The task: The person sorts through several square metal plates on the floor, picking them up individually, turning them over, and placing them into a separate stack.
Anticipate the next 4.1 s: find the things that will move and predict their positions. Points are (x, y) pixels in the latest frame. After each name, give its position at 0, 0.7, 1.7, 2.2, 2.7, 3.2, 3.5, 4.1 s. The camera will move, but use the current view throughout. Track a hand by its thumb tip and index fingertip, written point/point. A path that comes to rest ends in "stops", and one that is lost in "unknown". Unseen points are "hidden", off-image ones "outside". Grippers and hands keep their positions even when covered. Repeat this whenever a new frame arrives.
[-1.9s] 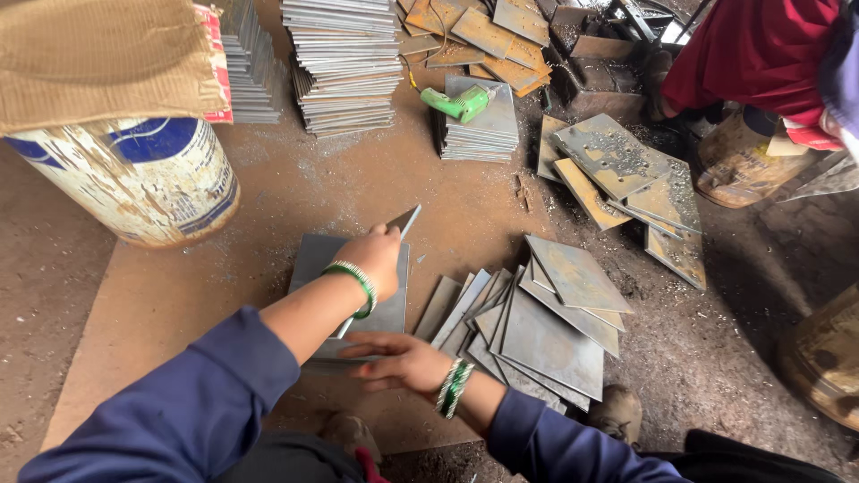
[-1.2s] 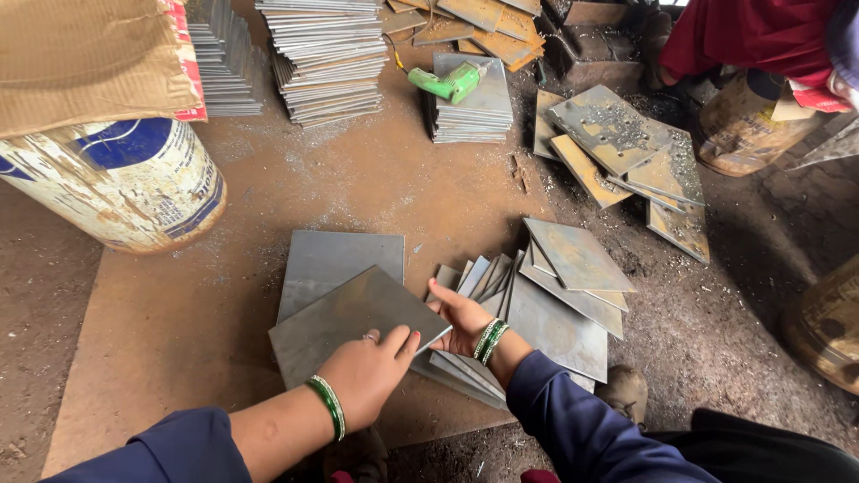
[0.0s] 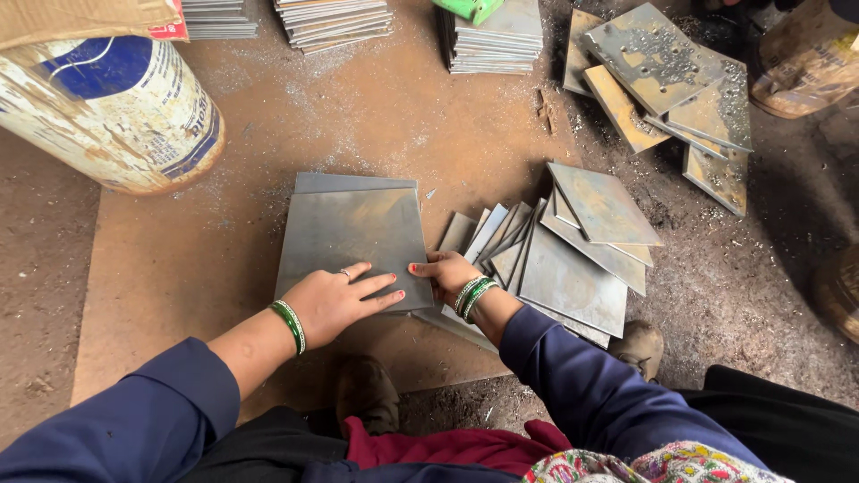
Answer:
square grey steel plate with rust streak: (352, 248) (347, 252) (351, 238) (349, 239) (350, 229) stops
left hand: (346, 306)/(400, 292) (353, 317)/(392, 304) (347, 293)/(389, 281) (349, 299)/(391, 284) (363, 194)/(363, 134) (393, 182)/(372, 164) (392, 176)/(374, 165) (379, 167)/(363, 139)
right hand: (411, 267)/(406, 265) (406, 276)/(398, 276) (401, 257)/(405, 260) (398, 261)/(403, 267) (535, 228)/(539, 210) (682, 303)/(663, 271) (676, 317)/(651, 284) (664, 322)/(642, 296)

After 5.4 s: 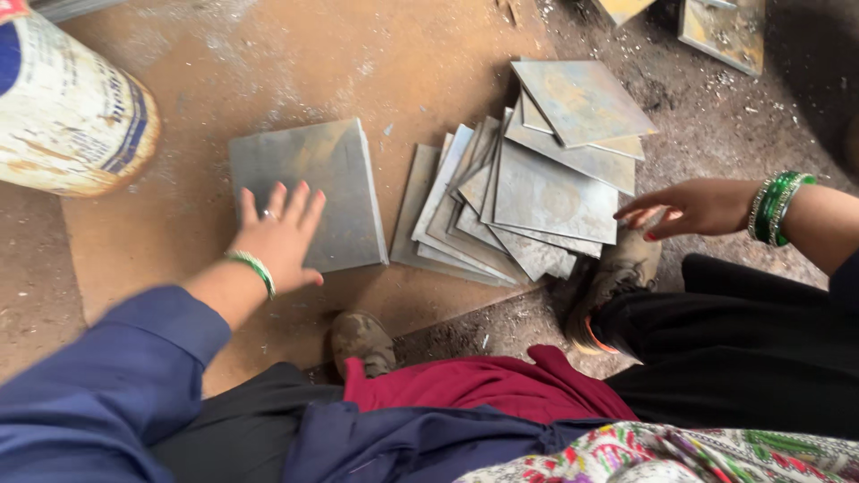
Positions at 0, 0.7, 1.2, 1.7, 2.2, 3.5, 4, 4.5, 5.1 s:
square bluish steel plate with rust patches: (581, 102) (581, 102) (581, 102) (581, 102) (581, 102) (581, 102) (581, 102) (604, 20) (580, 54)
left hand: (317, 284)/(312, 192) (297, 261)/(319, 220) (296, 262)/(320, 217) (315, 279)/(323, 234) (362, 260)/(368, 218) (289, 357)/(316, 310) (314, 299)/(332, 254) (290, 310)/(300, 265) (264, 320)/(269, 284)
right hand: (640, 238)/(616, 212) (644, 234)/(623, 209) (646, 233)/(622, 208) (680, 187)/(661, 161) (672, 225)/(633, 193) (557, 169)/(542, 141) (607, 91)/(586, 65) (499, 62)/(499, 51) (520, 64)/(519, 48)

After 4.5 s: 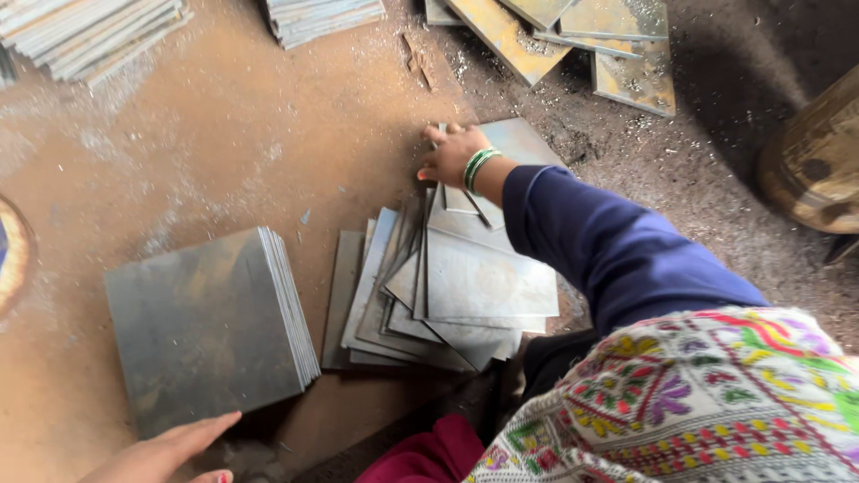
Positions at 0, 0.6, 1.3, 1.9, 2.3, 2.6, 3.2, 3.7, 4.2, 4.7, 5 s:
square bluish steel plate with rust patches: (507, 150) (491, 174) (551, 120) (543, 126) (376, 183) (160, 255) (120, 373) (208, 354) (242, 353) (226, 322) (209, 310)
left hand: (225, 476)/(236, 411) (199, 479)/(205, 429) (186, 456)/(195, 400) (192, 434)/(198, 377) (180, 273)/(223, 284) (72, 264)/(179, 286) (76, 359)/(120, 368) (143, 383)/(151, 378) (178, 416)/(189, 410) (168, 385)/(176, 381) (145, 361)/(156, 356)
right hand: (421, 177)/(421, 163) (442, 172)/(440, 155) (571, 114)/(581, 92) (562, 116)/(580, 96) (408, 158)/(442, 127) (233, 230)/(249, 194) (176, 357)/(180, 341) (305, 247)/(333, 241) (319, 283)/(322, 291) (301, 267)/(319, 272) (293, 288)/(314, 291)

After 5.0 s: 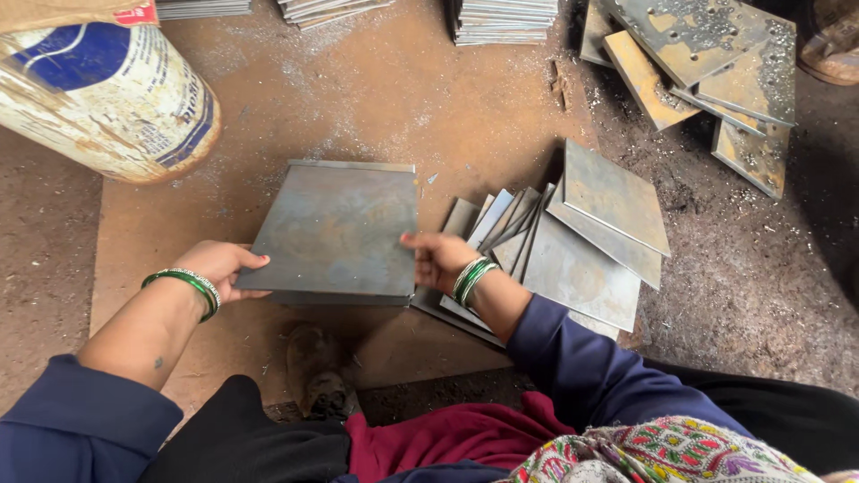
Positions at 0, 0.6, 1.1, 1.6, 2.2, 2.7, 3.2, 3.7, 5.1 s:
square dark grey steel plate: (613, 196) (613, 196) (613, 196) (613, 196) (613, 196) (613, 196) (619, 179) (615, 181) (579, 105)
left hand: (266, 257)/(270, 257) (272, 261)/(276, 256) (270, 259)/(273, 253) (252, 191)/(204, 187) (332, 327)/(332, 275) (335, 328)/(328, 291) (329, 323)/(309, 305) (334, 328)/(312, 321) (353, 316)/(346, 294)
right hand: (403, 238)/(421, 247) (394, 248)/(404, 246) (391, 240)/(393, 241) (455, 197)/(457, 190) (662, 230)/(644, 213) (660, 191)/(651, 182) (660, 231)/(659, 241) (663, 227)/(668, 243) (601, 111)/(615, 102)

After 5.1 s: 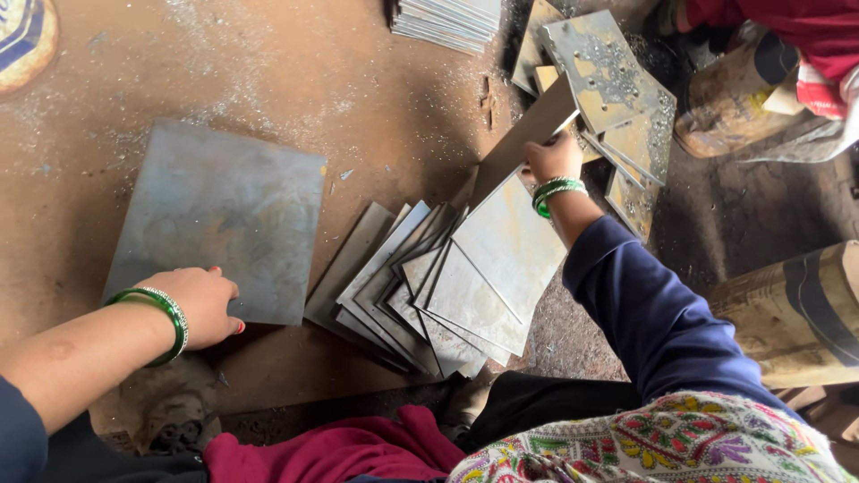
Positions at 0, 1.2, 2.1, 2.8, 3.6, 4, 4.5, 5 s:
square dark grey steel plate: (526, 137) (389, 238) (225, 221) (225, 221) (223, 217) (225, 215) (224, 211) (239, 214)
left hand: (236, 326)/(228, 295) (284, 203)/(282, 205) (139, 168)/(67, 161) (173, 202)/(149, 216) (163, 297)/(177, 241) (152, 287)/(171, 253) (159, 284)/(179, 259) (191, 300)/(203, 250)
right hand: (529, 143)/(540, 138) (492, 200)/(479, 180) (378, 194)/(383, 171) (367, 178)/(373, 154) (271, 147)/(282, 116) (270, 147)/(281, 119) (258, 133)/(261, 99) (563, 264)/(552, 243)

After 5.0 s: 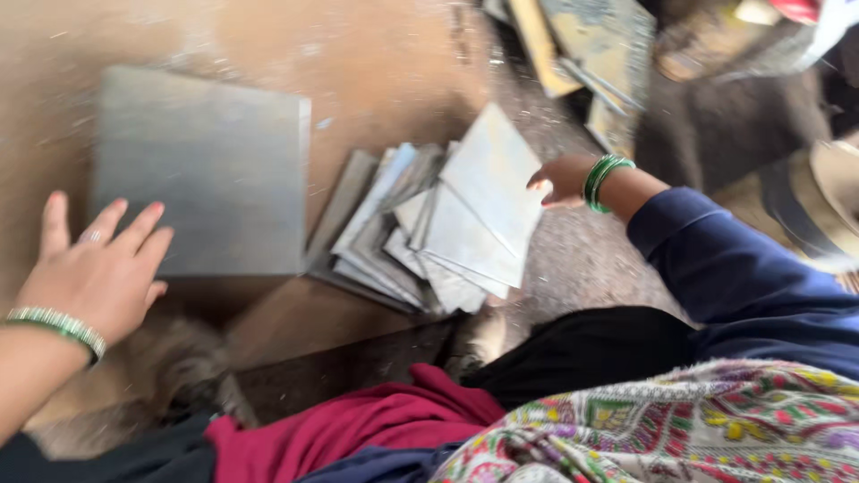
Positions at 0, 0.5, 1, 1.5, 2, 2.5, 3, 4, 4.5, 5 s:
square light grey steel plate: (494, 178) (494, 178) (492, 180) (492, 187) (511, 163) (484, 124) (420, 143) (436, 180) (342, 182) (173, 199)
left hand: (160, 283)/(163, 229) (194, 279)/(208, 237) (172, 261)/(179, 229) (183, 262)/(187, 204) (194, 256)/(198, 198) (199, 255)/(203, 198) (196, 220)/(182, 163) (361, 184)/(346, 180) (304, 141)/(280, 130) (81, 169)/(59, 150)
right hand: (543, 204)/(530, 184) (536, 220)/(528, 210) (525, 213)/(553, 194) (535, 214)/(538, 222) (567, 178)/(569, 178) (528, 112)/(554, 95) (493, 145)/(501, 109) (502, 178)/(504, 168) (523, 180)/(531, 162) (340, 168)/(370, 156)

